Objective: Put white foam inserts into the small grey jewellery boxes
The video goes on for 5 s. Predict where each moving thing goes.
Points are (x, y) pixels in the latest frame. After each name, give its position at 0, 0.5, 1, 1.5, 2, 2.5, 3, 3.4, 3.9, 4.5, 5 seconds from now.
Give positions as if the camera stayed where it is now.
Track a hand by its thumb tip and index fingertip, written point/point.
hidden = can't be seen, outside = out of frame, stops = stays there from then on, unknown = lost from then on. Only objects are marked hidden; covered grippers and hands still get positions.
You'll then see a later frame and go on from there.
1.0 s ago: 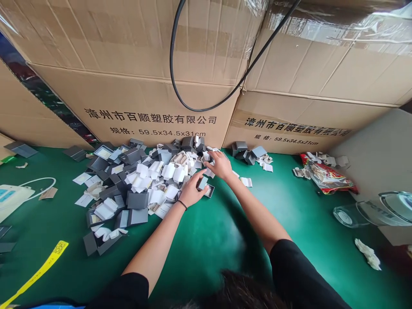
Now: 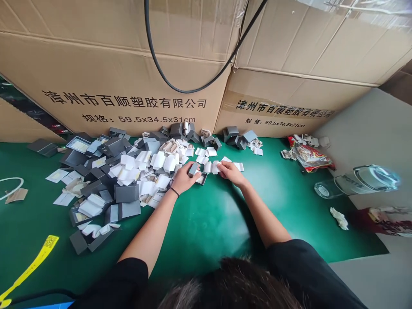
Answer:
small grey hinged jewellery box: (196, 173) (200, 177) (203, 178) (206, 179) (204, 178) (203, 179) (203, 178) (202, 176) (202, 174) stops
folded white foam insert: (214, 167) (225, 175) (228, 172) stops
flat white foam insert: (207, 167) (218, 179) (223, 173) (225, 168) stops
left hand: (201, 173)/(200, 168) (200, 181)/(202, 172) (202, 185)/(205, 172) (207, 188)/(205, 175) (207, 188)/(206, 174) (207, 187)/(206, 175) (207, 186)/(205, 175) (205, 183)/(207, 172) (204, 176)/(204, 164) stops
right hand: (218, 164)/(222, 172) (232, 176)/(231, 167) (229, 179)/(227, 166) (231, 176)/(232, 166) (213, 187)/(205, 180) (213, 192)/(203, 181) (210, 189)/(206, 184) stops

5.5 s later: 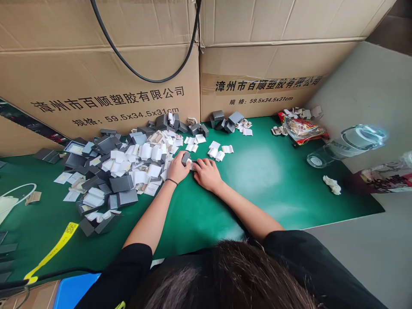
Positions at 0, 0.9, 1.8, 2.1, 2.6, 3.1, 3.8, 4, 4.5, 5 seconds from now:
small grey hinged jewellery box: (187, 160) (192, 166) (195, 165) (194, 164) (195, 165) (194, 166) (195, 165) stops
folded white foam insert: (220, 156) (220, 156) (216, 156) (208, 155) (205, 155) (202, 156) (201, 156) (209, 152) (200, 166) (200, 167)
flat white foam insert: (213, 153) (213, 153) (210, 154) (203, 154) (200, 154) (198, 156) (198, 155) (205, 151) hidden hidden
left hand: (188, 161)/(189, 154) (197, 172)/(195, 162) (198, 170)/(196, 157) (198, 170)/(196, 160) (198, 169)/(195, 151) (199, 171)/(197, 152) (199, 172)/(197, 152) (197, 170)/(197, 150) (195, 171)/(195, 151) (197, 174)/(194, 150)
right hand: (195, 173)/(193, 165) (205, 172)/(197, 167) (217, 160)/(214, 149) (209, 159)/(206, 150) (208, 159)/(204, 150) (203, 160)/(200, 150) (201, 160)/(199, 149) (207, 157)/(207, 147) (199, 171)/(199, 162) (201, 172)/(198, 161)

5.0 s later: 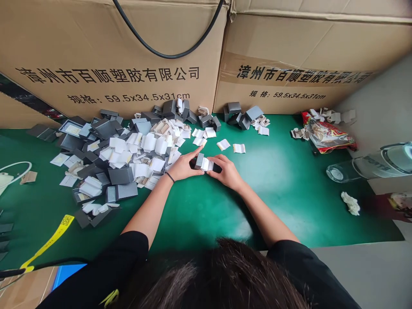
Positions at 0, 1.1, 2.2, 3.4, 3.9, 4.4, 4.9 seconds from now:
small grey hinged jewellery box: (205, 164) (204, 163) (205, 163) (204, 163) (205, 164) (212, 167) (218, 163)
folded white foam insert: (207, 165) (211, 166) (210, 171) hidden (209, 173) (213, 173) (220, 169)
flat white foam insert: hidden hidden hidden hidden hidden (214, 181) (221, 175)
left hand: (203, 173)/(203, 146) (205, 174)/(205, 158) (205, 174)/(207, 154) (206, 171)/(207, 161) (204, 172)/(207, 155) (207, 167)/(214, 153) (215, 167)/(217, 156)
right hand: (208, 171)/(206, 159) (212, 176)/(208, 172) (205, 173)/(204, 169) (207, 175)/(204, 170) (214, 172)/(206, 170) (213, 171)/(214, 172) (219, 163)/(222, 165)

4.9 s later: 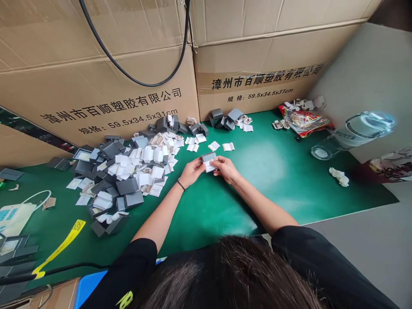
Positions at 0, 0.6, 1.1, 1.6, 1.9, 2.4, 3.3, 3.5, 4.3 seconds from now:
small grey hinged jewellery box: (209, 161) (173, 153) (172, 153) (172, 153) (170, 153) (184, 157) (201, 161) (203, 162) (206, 157)
folded white foam insert: (210, 166) (191, 173) (192, 176) (214, 151) stops
flat white foam insert: (210, 169) (188, 189) (188, 189) (188, 189) (187, 195) (203, 154) stops
left hand: (206, 165)/(208, 157) (181, 155)/(182, 144) (181, 157)/(180, 144) (178, 154)/(180, 145) (175, 154)/(178, 146) (185, 158)/(190, 156) (200, 161)/(202, 161) (201, 162)/(202, 162) (201, 163)/(203, 156)
right hand: (209, 161)/(213, 163) (194, 177)/(190, 166) (191, 181)/(193, 181) (217, 158)/(218, 144) (191, 202)/(188, 195) (207, 158)/(208, 150) (207, 158)/(206, 163) (205, 164)/(206, 166) (212, 156)/(213, 158)

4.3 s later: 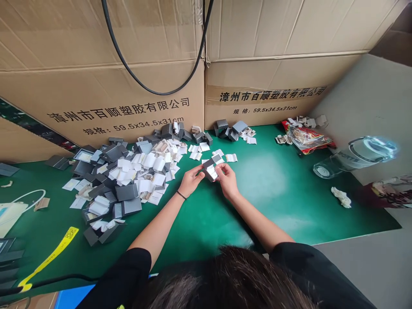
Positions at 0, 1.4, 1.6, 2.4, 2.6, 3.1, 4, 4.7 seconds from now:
small grey hinged jewellery box: (211, 168) (213, 171) (211, 168) (243, 142) (236, 145) stops
small grey hinged jewellery box: (203, 137) (203, 137) (203, 137) (203, 137) (203, 137) (203, 137) (197, 162) (176, 165)
left hand: (205, 174)/(207, 166) (207, 178)/(208, 165) (206, 178)/(205, 164) (240, 149)/(246, 138) (227, 162)/(232, 152) (199, 193)/(202, 185) (183, 168)/(185, 160) (170, 161)/(181, 160)
right hand: (217, 167)/(217, 168) (209, 181)/(208, 169) (208, 180)/(207, 167) (248, 150)/(250, 134) (240, 149)/(237, 140) (201, 173)/(209, 184) (204, 162)/(201, 161) (215, 154)/(215, 160)

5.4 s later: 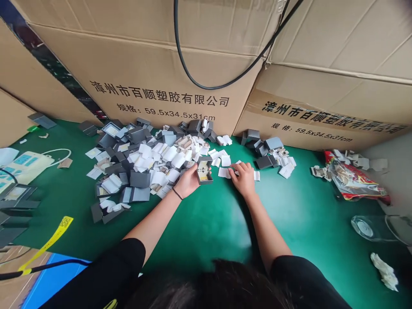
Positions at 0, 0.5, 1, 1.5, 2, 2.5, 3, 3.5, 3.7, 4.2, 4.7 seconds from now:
small grey hinged jewellery box: (205, 170) (204, 172) (208, 186) (207, 181) (212, 180) (213, 180) (213, 179) (213, 182) (213, 180) (213, 179) (211, 177)
flat white foam insert: (224, 173) (230, 175) (235, 178) (219, 181) (218, 179) (213, 179) (214, 179) (213, 181) (213, 180) (213, 178) (210, 177)
left hand: (197, 163)/(206, 163) (197, 166)/(205, 163) (205, 175)/(212, 177) (202, 172)/(210, 176) (206, 172)/(211, 172) (208, 173)/(212, 172) (210, 174)/(212, 171) (210, 174)/(213, 172) (210, 174)/(213, 171) (208, 173)/(211, 171) (206, 171)/(210, 170)
right hand: (229, 169)/(229, 168) (233, 175)/(233, 171) (227, 177)/(232, 176) (219, 182)/(219, 179) (219, 183)/(218, 180) (217, 184)/(213, 176) (222, 180)/(221, 175) (221, 179)/(219, 179) (222, 179)/(219, 179) (221, 180)/(217, 179) (214, 182)/(211, 173)

